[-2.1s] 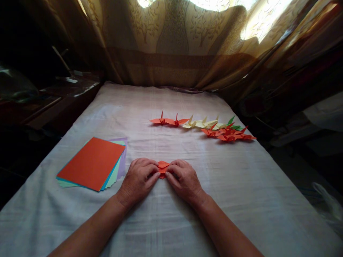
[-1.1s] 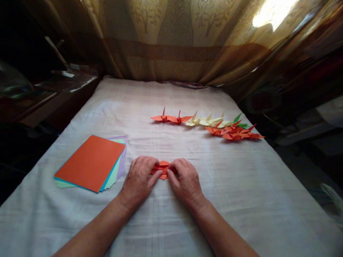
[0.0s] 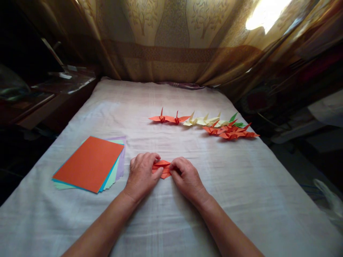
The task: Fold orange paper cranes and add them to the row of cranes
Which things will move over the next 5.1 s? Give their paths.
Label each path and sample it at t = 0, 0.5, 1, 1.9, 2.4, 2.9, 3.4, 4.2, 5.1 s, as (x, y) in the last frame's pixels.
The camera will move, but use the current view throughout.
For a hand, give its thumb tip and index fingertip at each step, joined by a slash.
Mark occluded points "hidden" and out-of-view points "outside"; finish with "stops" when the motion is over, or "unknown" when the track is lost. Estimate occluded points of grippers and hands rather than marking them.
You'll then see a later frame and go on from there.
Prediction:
left hand: (158, 167)/(159, 161) (157, 173)/(163, 169) (158, 182)/(164, 171) (159, 173)/(157, 174) (158, 173)/(162, 169) (155, 163)/(155, 164) (159, 174)/(161, 174) (160, 172)/(161, 171) (159, 168)/(157, 172)
right hand: (174, 169)/(171, 173) (174, 170)/(165, 164) (171, 173)/(164, 164) (172, 179)/(169, 168) (168, 169)/(165, 165) (169, 161)/(167, 161) (171, 159)/(170, 160) (167, 171)/(164, 171) (168, 170)/(165, 170)

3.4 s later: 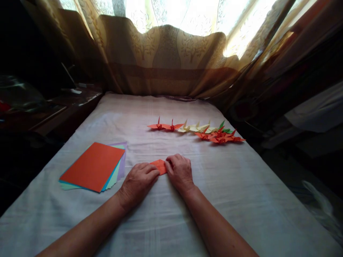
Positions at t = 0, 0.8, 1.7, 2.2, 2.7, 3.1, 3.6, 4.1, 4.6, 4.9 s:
right hand: (167, 162)/(167, 163) (164, 172)/(162, 172) (165, 171)/(162, 171) (164, 169)/(165, 172) (164, 168)/(165, 171) (163, 168)/(165, 170) (168, 168)/(167, 170) (169, 168)/(166, 170) (171, 168)/(169, 170) (169, 173)/(167, 177)

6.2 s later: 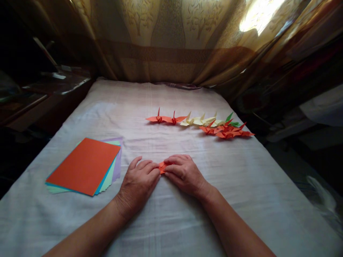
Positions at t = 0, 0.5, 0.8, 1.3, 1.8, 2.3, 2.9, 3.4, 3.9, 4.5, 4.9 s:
left hand: (159, 174)/(161, 174) (158, 174)/(161, 174) (157, 172)/(158, 175) (157, 173)/(162, 171) (157, 172)/(163, 172) (155, 172)/(161, 167) (149, 178)/(162, 169) (160, 174)/(162, 171) (158, 172)/(160, 170) (155, 167)/(157, 166) (155, 169)/(157, 167)
right hand: (164, 173)/(163, 173) (166, 172)/(163, 172) (167, 168)/(167, 171) (166, 167)/(167, 170) (168, 164)/(165, 166) (169, 165)/(166, 167) (167, 165)/(160, 164) (170, 165)/(162, 163) (164, 167)/(161, 166) (163, 163)/(162, 164) (163, 164)/(163, 165)

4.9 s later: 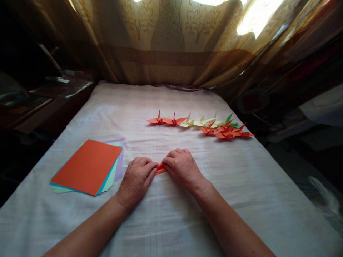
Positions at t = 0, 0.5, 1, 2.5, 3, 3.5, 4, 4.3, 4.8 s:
partly folded orange origami paper: (160, 168) (161, 168) (160, 169) (150, 160) (153, 163) (156, 164) (157, 161) (157, 166) (160, 160)
left hand: (156, 169)/(158, 167) (156, 170)/(159, 167) (157, 170)/(157, 170) (153, 164)/(152, 159) (155, 165)/(152, 158) (154, 171)/(153, 153) (153, 168)/(150, 152) (149, 169)/(148, 151) (153, 153)/(152, 138)
right hand: (164, 164)/(164, 165) (166, 165)/(167, 168) (164, 165)/(164, 168) (157, 161)/(152, 162) (157, 162)/(154, 163) (160, 163)/(157, 161) (161, 160)/(159, 158) (166, 159)/(166, 154) (167, 163)/(167, 159)

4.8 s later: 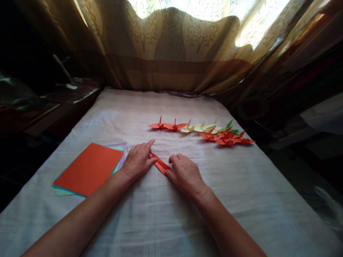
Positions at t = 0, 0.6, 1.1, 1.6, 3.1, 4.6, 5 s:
partly folded orange origami paper: (161, 165) (162, 168) (161, 163) (160, 164) (164, 171) stops
left hand: (154, 159)/(154, 143) (156, 165)/(160, 163) (148, 167)/(160, 162) (158, 166)/(159, 164) (160, 173)/(163, 161) (160, 179)/(164, 174) (160, 182)/(163, 173)
right hand: (167, 169)/(167, 164) (169, 175)/(163, 164) (164, 180)/(158, 166) (167, 193)/(161, 174) (157, 214)/(161, 183) (169, 179)/(161, 178) (167, 176)/(163, 173)

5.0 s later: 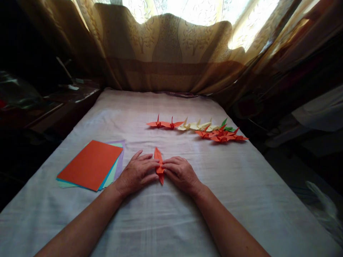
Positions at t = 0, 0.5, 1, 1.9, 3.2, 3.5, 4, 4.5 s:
left hand: (157, 175)/(160, 168) (157, 164)/(158, 165) (156, 162)/(155, 165) (155, 161)/(154, 165) (156, 168)/(160, 159) (157, 170)/(160, 160) (152, 175)/(160, 162) (153, 174)/(160, 161)
right hand: (163, 170)/(159, 168) (163, 163)/(162, 165) (162, 159)/(163, 161) (162, 158)/(164, 161) (161, 157)/(162, 160) (162, 159)/(162, 160) (163, 160)/(162, 160) (166, 165)/(161, 161)

